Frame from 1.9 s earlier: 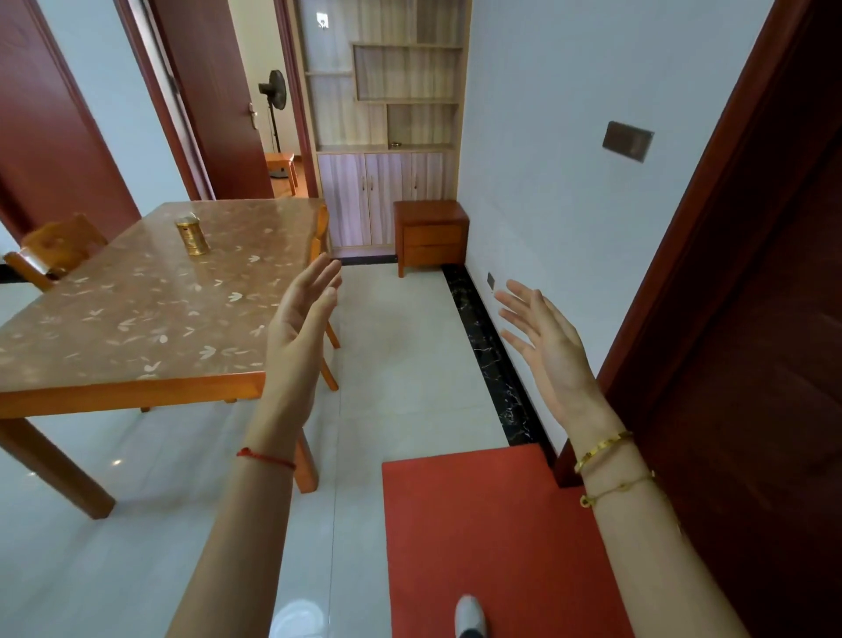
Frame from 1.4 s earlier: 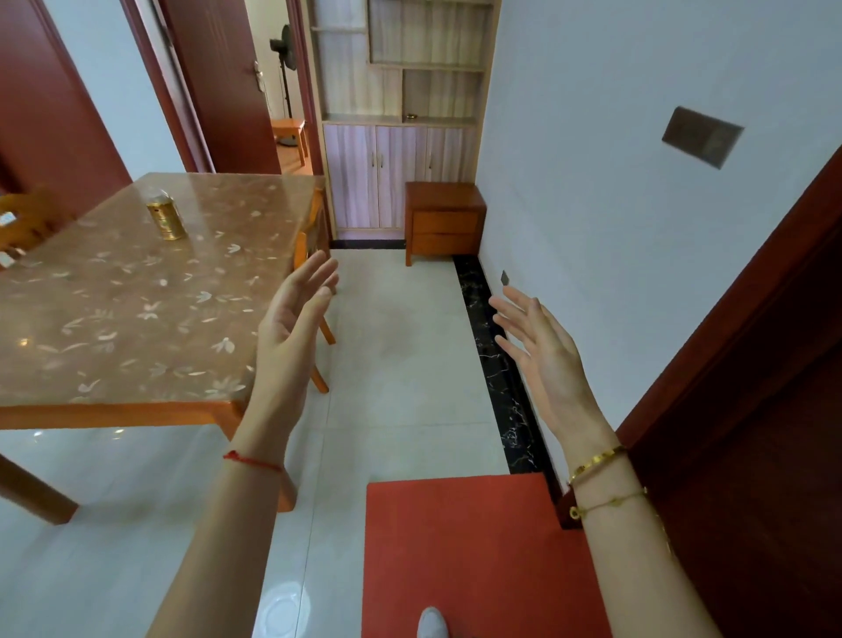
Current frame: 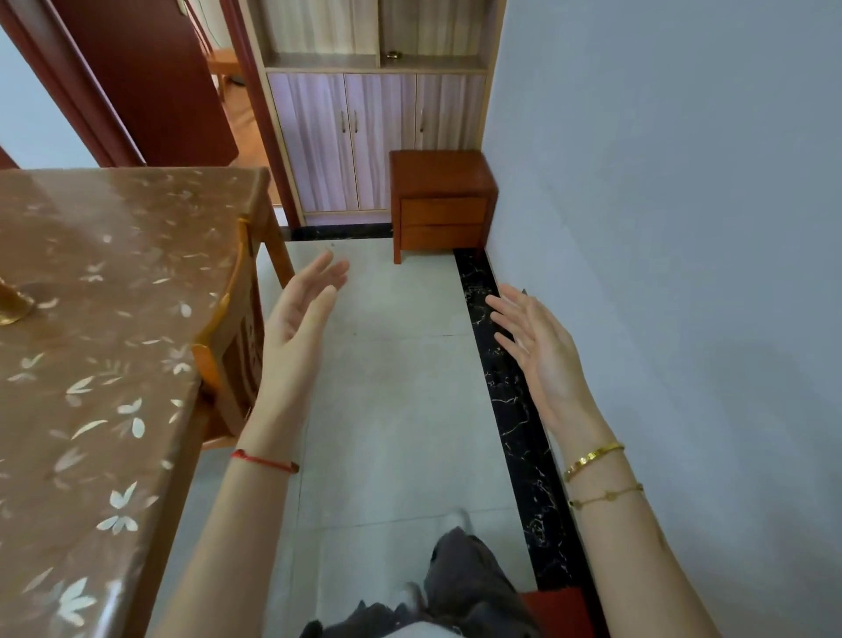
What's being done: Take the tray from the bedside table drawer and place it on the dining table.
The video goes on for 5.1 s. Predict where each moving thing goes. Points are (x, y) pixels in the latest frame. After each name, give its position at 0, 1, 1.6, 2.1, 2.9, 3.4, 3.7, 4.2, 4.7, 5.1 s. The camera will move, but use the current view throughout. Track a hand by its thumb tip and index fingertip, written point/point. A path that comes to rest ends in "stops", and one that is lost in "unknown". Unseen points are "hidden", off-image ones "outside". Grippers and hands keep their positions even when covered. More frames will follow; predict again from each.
left hand: (331, 285)/(330, 253) (418, 121)/(415, 112) (409, 67)/(409, 62) (428, 78)/(429, 72) (435, 149)/(434, 151) (438, 195)/(437, 201) (436, 202)/(435, 205) (437, 205)/(437, 207) (438, 215)/(439, 218) (438, 205)/(437, 205)
right hand: (528, 297)/(499, 287) (521, 122)/(506, 128) (488, 76)/(478, 82) (490, 82)/(480, 88) (466, 156)/(461, 162) (455, 196)/(454, 203) (455, 197)/(455, 202) (457, 202)/(454, 209) (463, 213)/(456, 219) (463, 205)/(466, 212)

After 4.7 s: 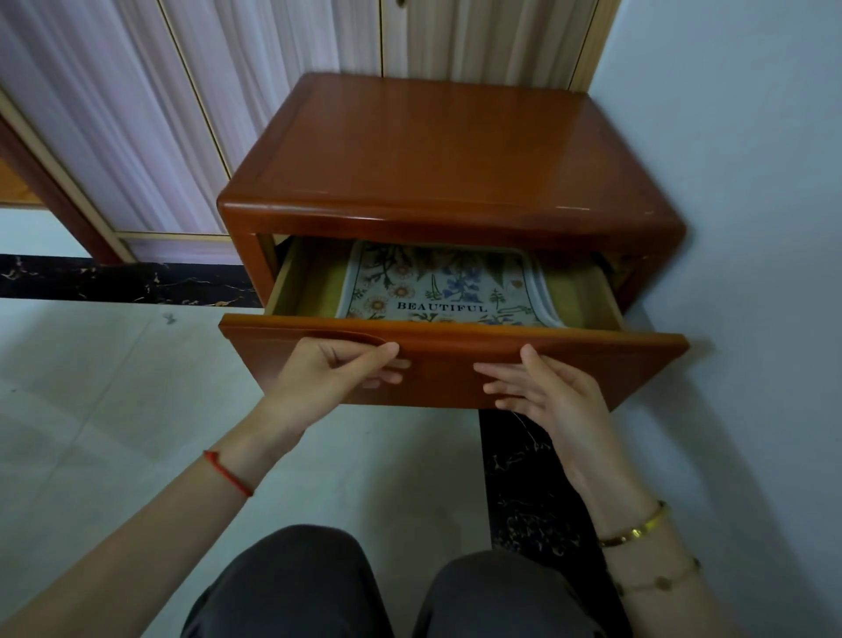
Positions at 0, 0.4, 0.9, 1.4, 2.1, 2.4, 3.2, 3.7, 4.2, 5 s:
reddish-brown wooden drawer: (447, 355) (451, 369) (450, 385) (452, 446) (362, 345) stops
floral tray printed BEAUTIFUL: (445, 300) (445, 300) (445, 300) (445, 300) (442, 310) (445, 312) (420, 268) hidden hidden hidden
left hand: (393, 350)/(405, 357) (385, 317)/(389, 301) (403, 343)/(411, 332) (396, 364)/(400, 348) (351, 339)/(334, 349) (337, 327)/(328, 339) (154, 277)/(184, 281) unknown
right hand: (526, 346)/(489, 367) (540, 322)/(548, 354) (490, 337)/(493, 344) (492, 366)/(498, 365) (557, 353)/(572, 346) (563, 347)/(573, 359) (676, 326)/(654, 359) unknown

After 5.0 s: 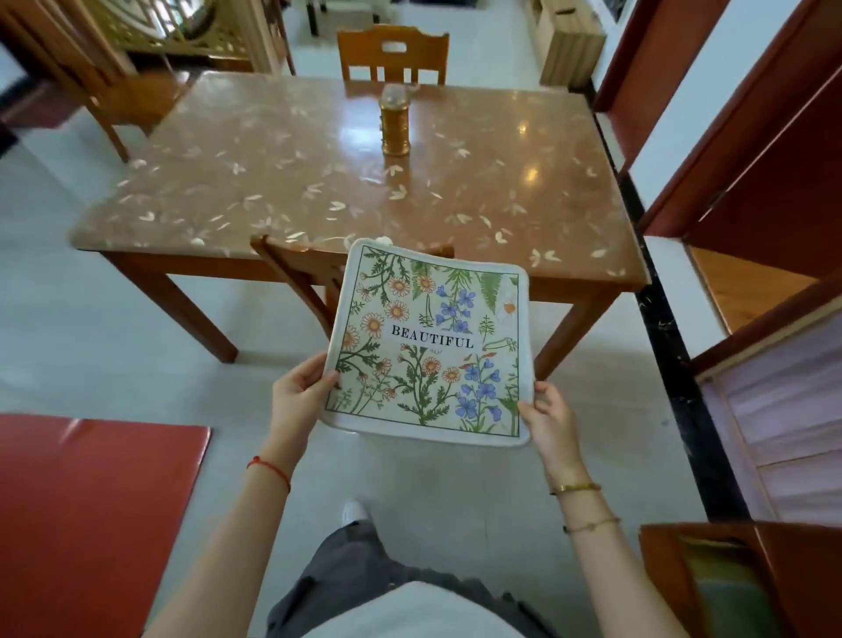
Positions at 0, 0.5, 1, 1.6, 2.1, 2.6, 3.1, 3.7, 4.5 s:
floral tray printed BEAUTIFUL: (432, 342) (359, 245) (373, 186) (386, 216) (386, 234) stops
left hand: (337, 376)/(336, 352) (264, 261)/(265, 246) (298, 188)/(297, 181) (328, 207)/(326, 204) (324, 228)/(317, 215) (316, 233)/(320, 218) (340, 192)/(343, 176) (352, 190)/(352, 175) (332, 221)/(330, 208)
right hand: (518, 404)/(521, 389) (425, 282)/(428, 272) (431, 202)/(431, 196) (431, 219)/(432, 213) (434, 237)/(437, 236) (433, 243)/(433, 242) (420, 194)/(427, 187) (412, 191)/(422, 182) (417, 221)/(430, 212)

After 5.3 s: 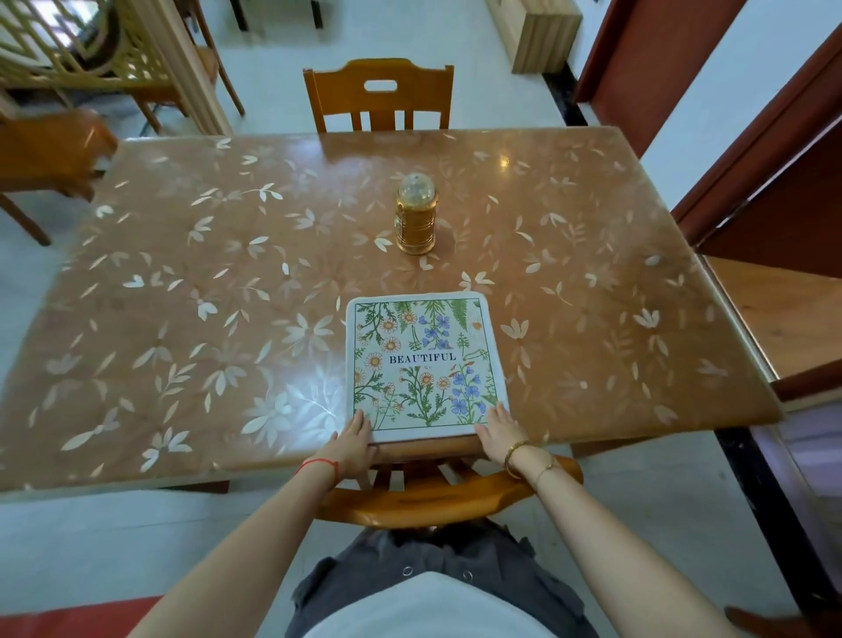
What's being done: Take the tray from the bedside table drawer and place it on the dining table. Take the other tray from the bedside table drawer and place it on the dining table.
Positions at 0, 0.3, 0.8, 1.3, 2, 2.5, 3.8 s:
left hand: (376, 445)/(367, 410) (383, 407)/(384, 400) (489, 395)/(506, 395) (665, 513)/(678, 511) outside outside outside
right hand: (478, 422)/(493, 407) (506, 396)/(513, 387) (645, 480)/(625, 467) outside outside outside outside

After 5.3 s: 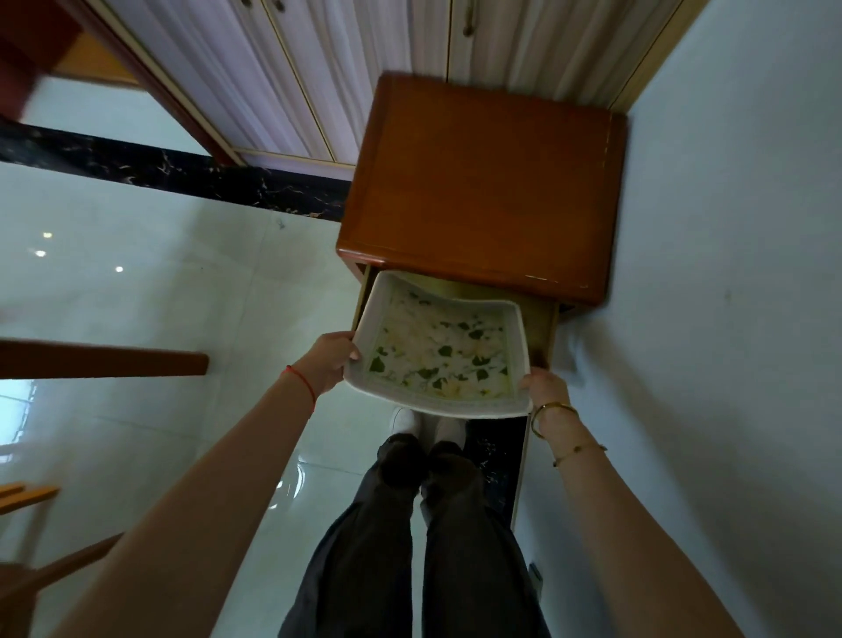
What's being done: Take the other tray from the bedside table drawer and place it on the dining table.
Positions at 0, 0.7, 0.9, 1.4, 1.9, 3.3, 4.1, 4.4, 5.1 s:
tray with yellow flowers and green leaves: (441, 345) (309, 328) (222, 313) outside outside outside outside outside outside
left hand: (346, 365)/(360, 345) (158, 495)/(153, 439) (47, 522)/(33, 461) outside outside outside outside outside outside
right hand: (521, 386)/(516, 377) (475, 391)/(452, 353) (409, 357)/(383, 308) (97, 289)/(7, 253) outside outside outside outside outside

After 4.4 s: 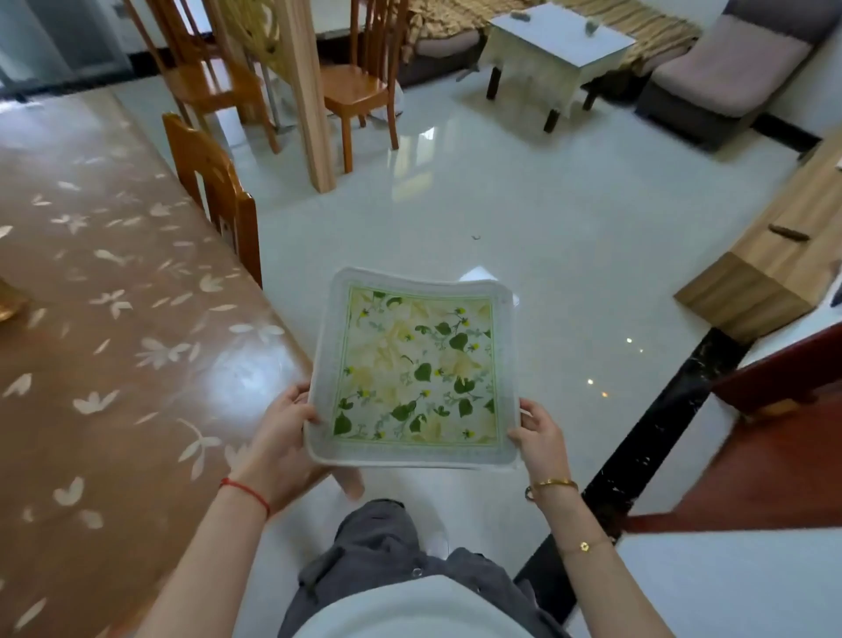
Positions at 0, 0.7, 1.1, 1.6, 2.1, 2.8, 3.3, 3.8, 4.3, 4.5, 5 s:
tray with yellow flowers and green leaves: (416, 368) (381, 240) (337, 186) (266, 137) (181, 132) (118, 231) (124, 259) stops
left hand: (320, 428)/(330, 396) (333, 299)/(324, 278) (303, 240)/(291, 222) (267, 186)/(248, 170) (221, 166)/(194, 167) (173, 249)/(145, 272) (183, 272)/(161, 291) (189, 272)/(150, 290) (191, 274)/(153, 291) (186, 273)/(157, 297) (97, 285)/(48, 299)
right hand: (509, 438)/(505, 407) (464, 256)/(453, 235) (414, 189)/(400, 173) (337, 122)/(320, 109) (236, 91)/(214, 88) (138, 164)/(121, 177) (139, 191)/(124, 206) (147, 193)/(126, 201) (146, 196)/(122, 204) (122, 193)/(107, 202) (60, 233)/(35, 242)

